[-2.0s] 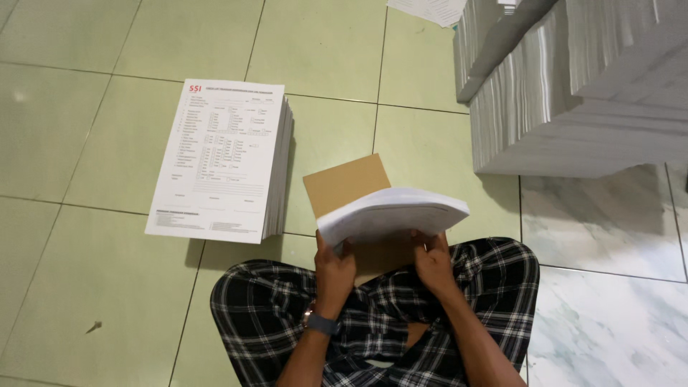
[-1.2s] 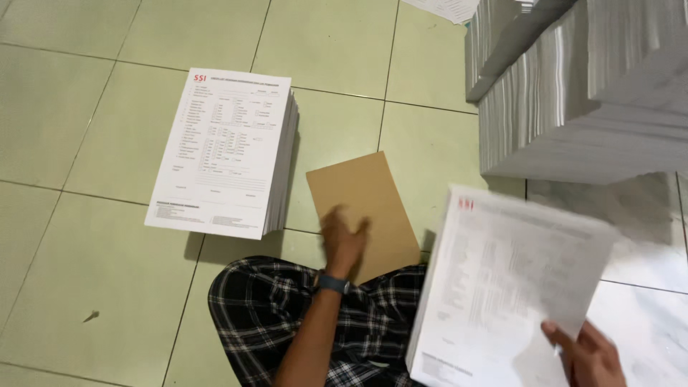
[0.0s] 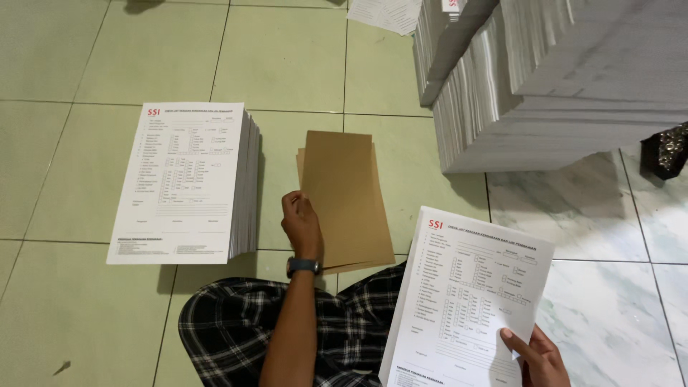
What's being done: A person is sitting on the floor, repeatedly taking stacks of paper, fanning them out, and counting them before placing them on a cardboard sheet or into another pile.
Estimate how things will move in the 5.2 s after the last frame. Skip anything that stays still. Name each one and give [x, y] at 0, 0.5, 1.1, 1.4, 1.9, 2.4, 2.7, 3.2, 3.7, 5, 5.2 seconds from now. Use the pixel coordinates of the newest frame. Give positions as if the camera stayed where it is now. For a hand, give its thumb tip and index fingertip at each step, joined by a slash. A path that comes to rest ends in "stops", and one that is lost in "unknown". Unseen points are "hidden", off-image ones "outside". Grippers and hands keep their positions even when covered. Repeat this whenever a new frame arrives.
batch of white printed forms: [469, 303] [446, 262] [403, 220] [361, 214] [374, 226] [357, 208] [364, 221] [369, 217] [365, 219] [364, 215] [362, 214]
brown cardboard sheet: [344, 200] [415, 176] [345, 183] [321, 185] [334, 180] [281, 146] [321, 197] [324, 200] hidden hidden hidden
left hand: [305, 205]/[305, 200] [376, 250]/[380, 233] [328, 273]/[337, 244] [314, 238]/[306, 219] [306, 253]/[295, 229] [299, 234]/[294, 222] [308, 244]/[291, 225] [320, 239]/[306, 222] [324, 244]/[310, 228] stops
right hand: [504, 335]/[500, 314] [480, 288]/[477, 266] [408, 234]/[408, 207] [385, 230]/[389, 209] [403, 246]/[407, 220] [378, 251]/[380, 240] [386, 242]/[387, 221] [387, 235]/[396, 206] [389, 243]/[390, 214] [388, 237]/[388, 222] [385, 237]/[388, 220]

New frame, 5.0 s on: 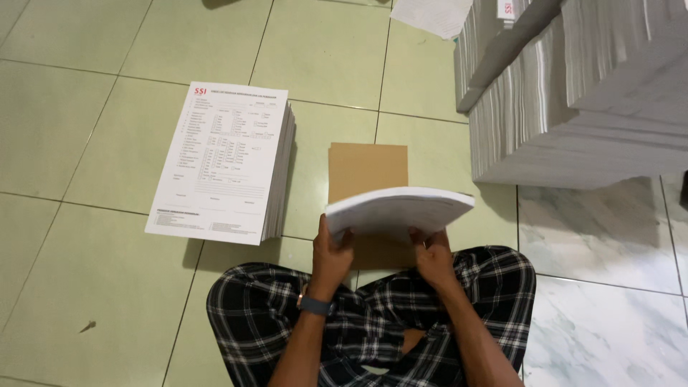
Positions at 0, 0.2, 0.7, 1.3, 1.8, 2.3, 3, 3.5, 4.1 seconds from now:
batch of white printed forms: [396, 213] [393, 211] [394, 204] [217, 154] [217, 161] [224, 165] [228, 161] [224, 165] [225, 160]
thin pile of brown cardboard sheets: [369, 174] [369, 174] [369, 174] [369, 174] [369, 174] [369, 174] [369, 174] [369, 174] [366, 198]
left hand: [353, 234]/[349, 222] [353, 234]/[346, 221] [350, 235]/[343, 221] [173, 168]/[163, 140] [180, 172]/[172, 149] [181, 170]/[152, 161] [172, 109]/[179, 129] [179, 108]/[177, 121] [366, 225]/[342, 207]
right hand: [419, 236]/[421, 222] [416, 237]/[420, 220] [418, 236]/[423, 220] [249, 186]/[264, 167] [242, 190]/[264, 172] [237, 186]/[282, 179] [261, 109]/[292, 127] [259, 118]/[284, 131] [388, 239]/[415, 224]

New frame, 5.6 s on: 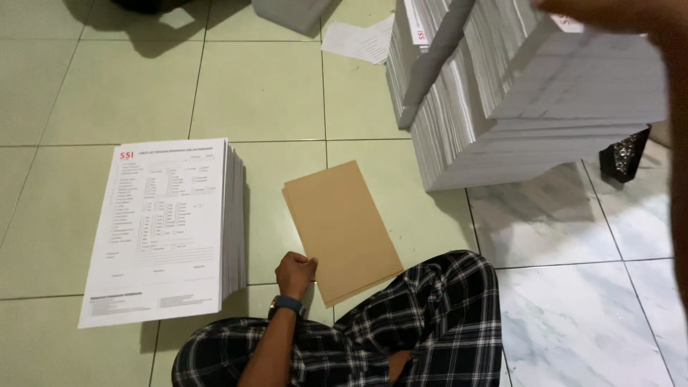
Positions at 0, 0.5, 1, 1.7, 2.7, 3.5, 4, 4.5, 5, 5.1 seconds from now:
batch of white printed forms: hidden hidden hidden [487, 364] [470, 364] [475, 358] [474, 350] [488, 361] [469, 356] [470, 358]
left hand: [313, 267]/[305, 268] [314, 262]/[303, 261] [601, 322]/[571, 247] [435, 375]/[425, 324] [439, 279]/[431, 290] [451, 272]/[447, 279] [454, 294]/[444, 297] [465, 316]/[466, 306] [447, 298]/[445, 293] [446, 286]/[438, 299]

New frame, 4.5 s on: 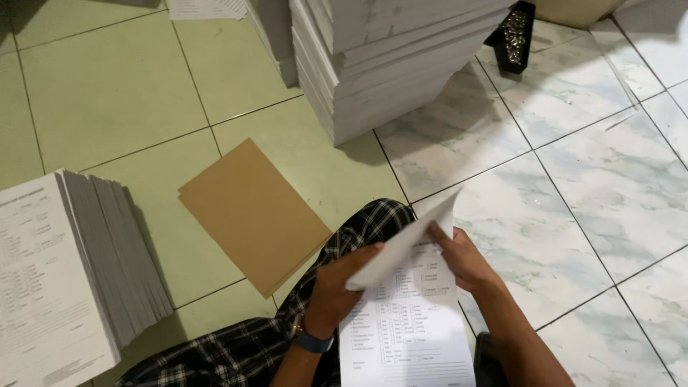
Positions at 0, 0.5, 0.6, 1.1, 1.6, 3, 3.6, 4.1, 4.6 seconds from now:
batch of white printed forms: [404, 303] [391, 303] [392, 304] [389, 289] [385, 306] [376, 286] [423, 291] [411, 284] [402, 282]
left hand: [372, 270]/[373, 259] [355, 257]/[358, 249] [353, 244]/[356, 257] [350, 274]/[353, 259] [351, 274]/[348, 281] [339, 276]/[344, 252] [354, 294]/[347, 268] [353, 283]/[346, 253] [346, 281]/[348, 250]
right hand: [424, 228]/[419, 250] [424, 257]/[421, 258] [416, 263]/[411, 257] [413, 252]/[416, 265] [411, 245]/[420, 260] [417, 251]/[406, 243] [425, 259]/[420, 248] [412, 257]/[408, 239] [435, 275]/[424, 267]

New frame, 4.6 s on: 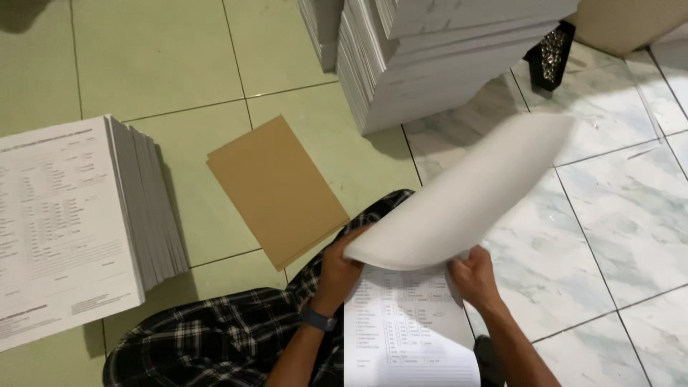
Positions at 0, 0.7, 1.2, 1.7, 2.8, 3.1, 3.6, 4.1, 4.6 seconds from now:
batch of white printed forms: [419, 269] [394, 263] [404, 244] [313, 247] [353, 270] [364, 263] [363, 258] stops
left hand: [367, 259]/[373, 230] [374, 240]/[373, 239] [386, 249]/[380, 239] [246, 330]/[235, 279] [300, 311]/[305, 310] [300, 308]/[304, 307] stops
right hand: [450, 268]/[440, 259] [446, 246]/[438, 230] [438, 245]/[441, 250] [379, 281]/[385, 246] [450, 199]/[428, 201] [427, 189]/[402, 194] [426, 189]/[403, 169] [422, 195]/[407, 197] [422, 200]/[400, 195]

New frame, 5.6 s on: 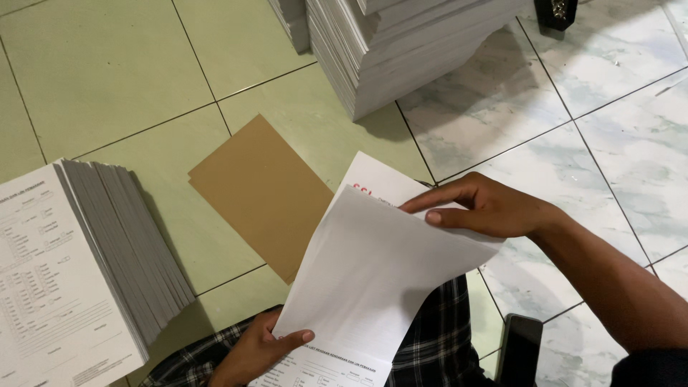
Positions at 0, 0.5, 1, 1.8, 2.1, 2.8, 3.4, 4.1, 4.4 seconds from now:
right hand: [430, 224]/[404, 218] [425, 225]/[403, 210] [426, 231]/[403, 207] [425, 237]/[401, 222] [427, 247]/[407, 234] [422, 244]/[395, 220] [421, 249]/[399, 242] [420, 267]/[402, 253] [422, 260]/[407, 249]

